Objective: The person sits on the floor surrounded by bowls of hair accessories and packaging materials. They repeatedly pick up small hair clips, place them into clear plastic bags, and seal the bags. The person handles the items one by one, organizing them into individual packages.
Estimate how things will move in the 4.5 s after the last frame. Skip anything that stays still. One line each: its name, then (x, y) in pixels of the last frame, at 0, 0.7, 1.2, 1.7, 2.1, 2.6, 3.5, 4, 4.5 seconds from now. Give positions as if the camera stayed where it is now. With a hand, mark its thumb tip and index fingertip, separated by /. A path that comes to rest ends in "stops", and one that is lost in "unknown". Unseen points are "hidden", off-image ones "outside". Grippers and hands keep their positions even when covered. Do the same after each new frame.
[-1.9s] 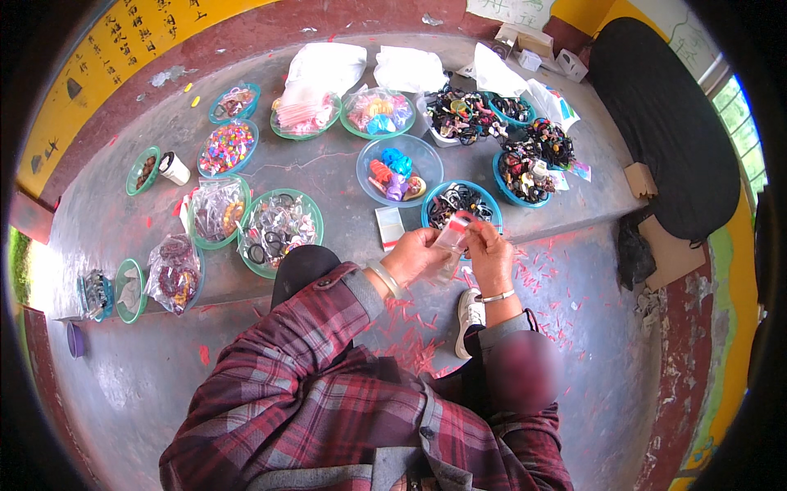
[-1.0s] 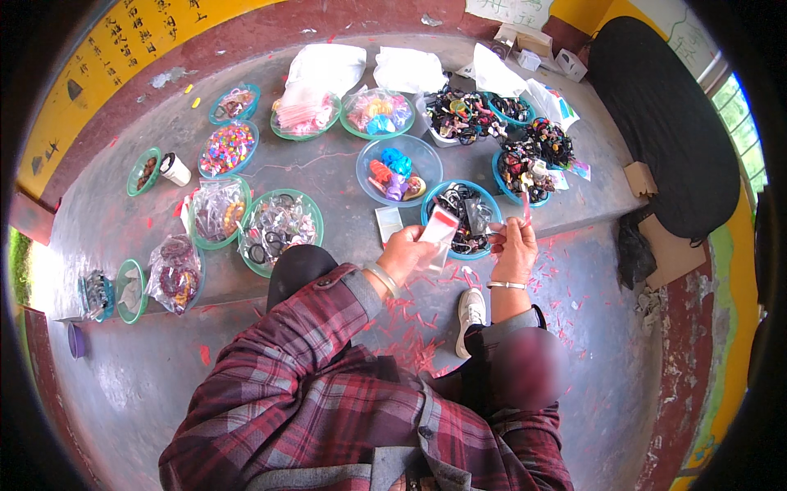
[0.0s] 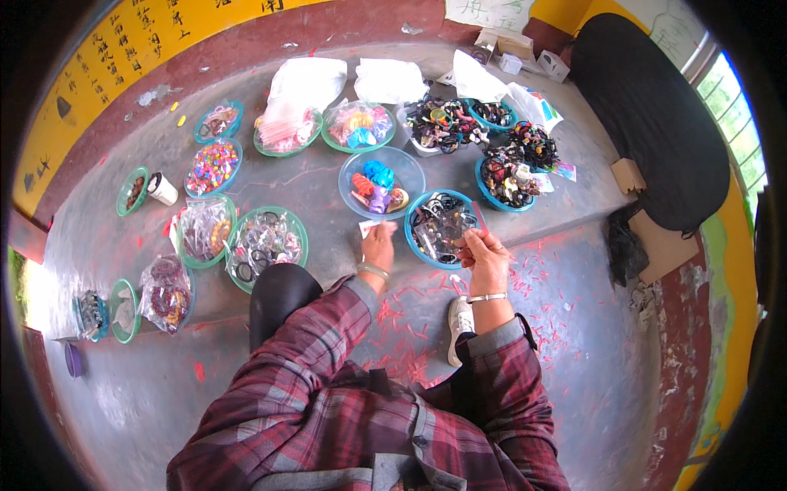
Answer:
clear bag with red strip: (462, 226) (431, 230) (440, 228) (437, 231) (439, 232) (434, 233) (433, 236) (435, 245) (436, 254)
left hand: (384, 222)/(388, 224) (423, 228)/(427, 234) (431, 245)/(431, 244) (431, 244)/(435, 244) (432, 243)/(436, 244) (428, 242)/(428, 242) (424, 236)/(427, 236) (431, 250)/(431, 248) (428, 262)/(432, 257)
right hand: (467, 232)/(466, 234) (433, 256)/(430, 251) (438, 252)/(437, 250) (436, 253)/(438, 251) (436, 252)/(438, 249) (436, 252)/(436, 248) (444, 247)/(446, 241) (444, 251)/(446, 241) (443, 255)/(444, 251)

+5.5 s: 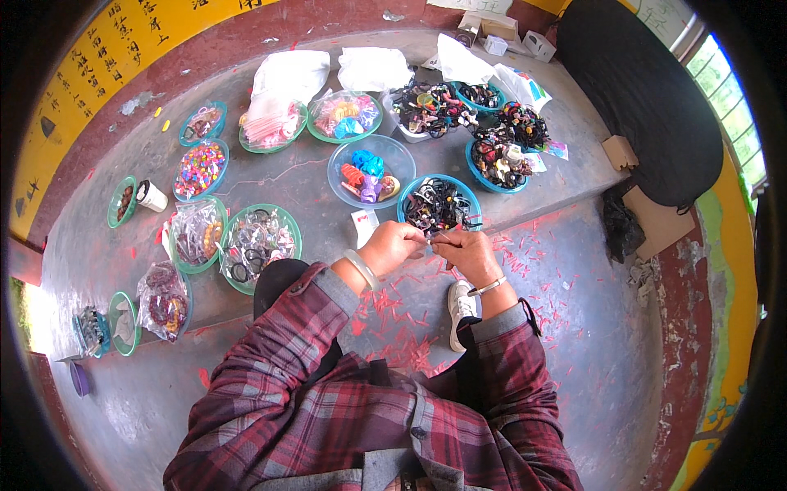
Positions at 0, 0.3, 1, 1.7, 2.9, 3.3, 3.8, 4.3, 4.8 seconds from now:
clear bag with red strip: (428, 245) (429, 245) (423, 249) (427, 234) (414, 216) (419, 218) (419, 219) (417, 215) (411, 213)
left hand: (419, 247)/(425, 243) (422, 248)/(431, 237) (421, 249)/(433, 241) (421, 230)/(423, 230) (406, 211)/(407, 210) (410, 211)/(410, 210) (412, 212)/(411, 213) (409, 209)/(409, 210) (399, 207)/(401, 208)
right hand: (438, 246)/(436, 242) (441, 241)/(434, 239) (436, 249)/(430, 242) (426, 251)/(423, 243) (478, 214)/(477, 212) (458, 221)/(462, 214) (477, 218)/(475, 212) (471, 199)/(471, 196) (474, 205)/(473, 206)

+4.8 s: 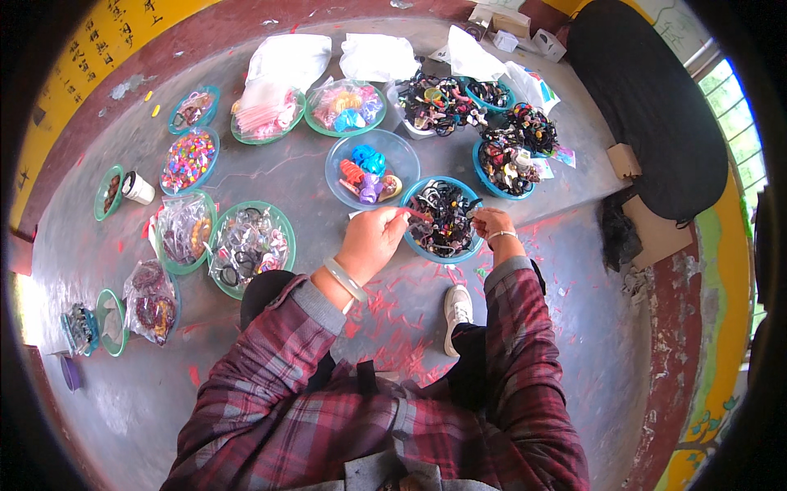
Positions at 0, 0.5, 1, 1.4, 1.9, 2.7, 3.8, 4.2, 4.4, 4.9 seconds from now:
clear bag with red strip: (418, 225) (419, 226) (417, 223) (417, 222) (419, 221) (432, 233) (430, 246) (429, 250) (426, 253) (425, 245)
dark hair tie with brown ornament: hidden hidden hidden (455, 213) (481, 205) (463, 233) (441, 245) (434, 248) (429, 256) (436, 242)
left hand: (405, 218)/(407, 218) (406, 219)/(407, 217) (405, 218)/(407, 216) (407, 216)/(410, 218) (408, 215)/(407, 217) (421, 229)/(419, 228) (426, 238)/(432, 242) (426, 238)/(431, 245) (429, 244)/(431, 251) (422, 229)/(431, 236)
right hand: (478, 211)/(477, 212) (474, 215)/(475, 211) (456, 236)/(454, 232) (455, 212)/(452, 210) (499, 192)/(482, 184) (452, 236)/(450, 224) (447, 246)/(441, 234) (448, 246)/(440, 239) (447, 251)/(438, 241) (438, 245)/(440, 223)

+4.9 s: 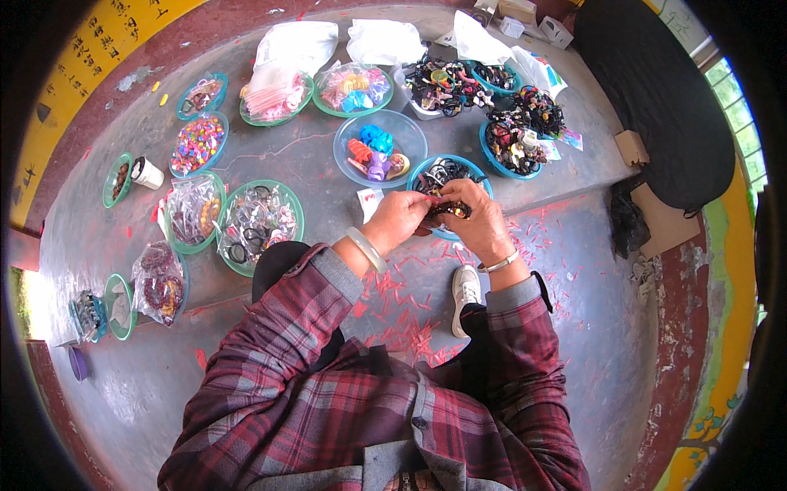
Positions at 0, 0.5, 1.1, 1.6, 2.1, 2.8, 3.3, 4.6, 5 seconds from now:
clear bag with red strip: (432, 217) (430, 217) (427, 208) (430, 220) (427, 220) (427, 223) (452, 207) (440, 194) (438, 200)
dark hair tie with brown ornament: (443, 214) (438, 215) (428, 211) (431, 225) (427, 225) (424, 233) (447, 222) (442, 209) (440, 213)
left hand: (429, 202)/(438, 209) (429, 203)/(438, 208) (421, 191)/(433, 198) (431, 201)/(439, 209) (427, 201)/(435, 208) (430, 196)/(438, 205) (443, 228)/(444, 218) (445, 218)/(449, 213) (441, 202)/(444, 200)
right hand: (445, 216)/(446, 194) (445, 216)/(441, 208) (486, 201)/(477, 181) (438, 230)/(438, 218) (437, 230)/(433, 214) (443, 228)/(442, 219) (455, 215)/(455, 208) (453, 200)/(449, 198) (452, 200)/(447, 199)

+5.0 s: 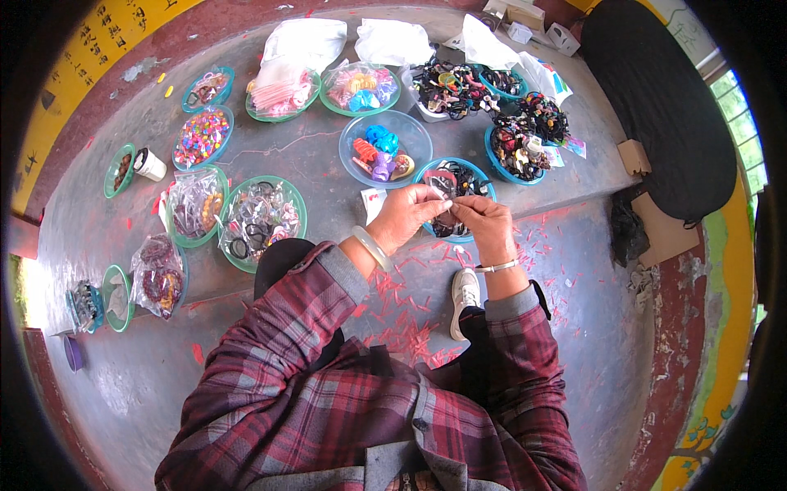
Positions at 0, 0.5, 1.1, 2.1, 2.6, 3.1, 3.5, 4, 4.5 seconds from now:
left hand: (447, 205)/(450, 203) (431, 189)/(440, 190) (439, 204)/(448, 200) (439, 207)/(444, 202) (434, 193)/(439, 190) (427, 183)/(439, 185) (430, 187)/(442, 189) (431, 187)/(443, 186) (435, 195)/(445, 195)

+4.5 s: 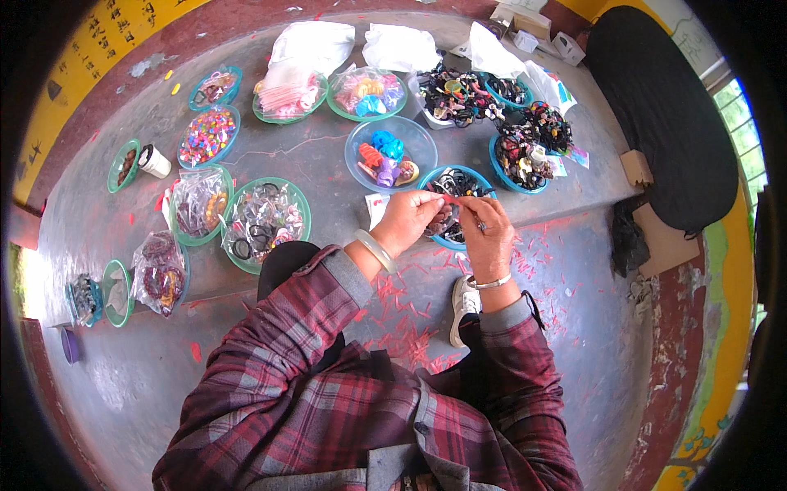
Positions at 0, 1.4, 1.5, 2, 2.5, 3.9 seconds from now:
clear bag with red strip: (444, 215) (449, 226) stops
dark hair tie with brown ornament: (439, 221) (447, 230) (446, 230) (450, 230) stops
left hand: (440, 202)/(450, 203) (449, 222)/(455, 214) (449, 223)/(455, 216) (450, 222)/(455, 217) (447, 211)/(451, 214) (452, 220)/(453, 215)
right hand: (467, 209)/(465, 201) (457, 221)/(461, 219) (458, 221)/(461, 220) (462, 219)/(463, 216) (471, 213)/(467, 207) (465, 218)/(464, 215)

